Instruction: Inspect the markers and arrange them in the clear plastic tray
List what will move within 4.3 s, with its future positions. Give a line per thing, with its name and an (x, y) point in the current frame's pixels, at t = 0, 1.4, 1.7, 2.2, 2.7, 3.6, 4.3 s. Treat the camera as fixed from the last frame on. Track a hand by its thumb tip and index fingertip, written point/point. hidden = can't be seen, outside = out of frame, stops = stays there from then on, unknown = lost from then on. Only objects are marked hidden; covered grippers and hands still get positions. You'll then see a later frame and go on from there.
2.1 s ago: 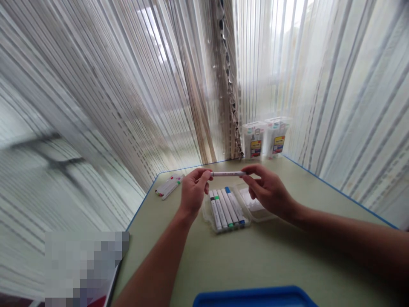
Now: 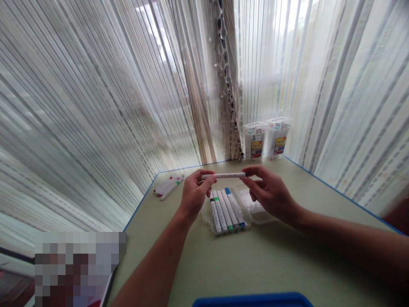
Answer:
left hand: (217, 177)/(215, 175) (206, 174)/(208, 172) (209, 176)/(208, 170) (209, 174)/(208, 170) (211, 173)/(208, 169) (211, 172)/(213, 168) (219, 178)/(212, 179)
right hand: (242, 180)/(242, 175) (244, 178)/(246, 174) (243, 179)/(245, 175) (242, 179)/(245, 176) (244, 177)/(246, 176) (249, 171)/(249, 171) (246, 175)/(247, 173)

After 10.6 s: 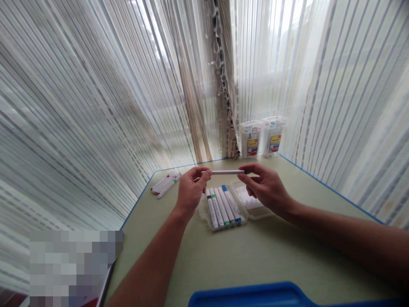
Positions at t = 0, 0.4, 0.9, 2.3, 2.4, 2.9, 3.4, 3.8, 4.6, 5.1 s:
white marker: (223, 172) (223, 172) (224, 171) (222, 171) (222, 171) (222, 172) (223, 173) (220, 171) (227, 181) (236, 197)
left hand: (213, 171)/(210, 171) (214, 172)/(210, 172) (212, 174)/(211, 168) (203, 170)/(209, 169) (204, 170)/(208, 170) (208, 171)/(208, 169) (212, 172)/(209, 172) (205, 171)/(206, 171) (227, 189)/(226, 179) (241, 208)/(243, 192)
right hand: (239, 175)/(239, 172) (239, 176)/(238, 172) (239, 173)/(238, 172) (238, 175)/(236, 170) (238, 174)/(236, 170) (241, 173)/(239, 174) (242, 172)/(240, 178) (241, 176)/(239, 171) (231, 188)/(231, 187) (232, 194)/(228, 191)

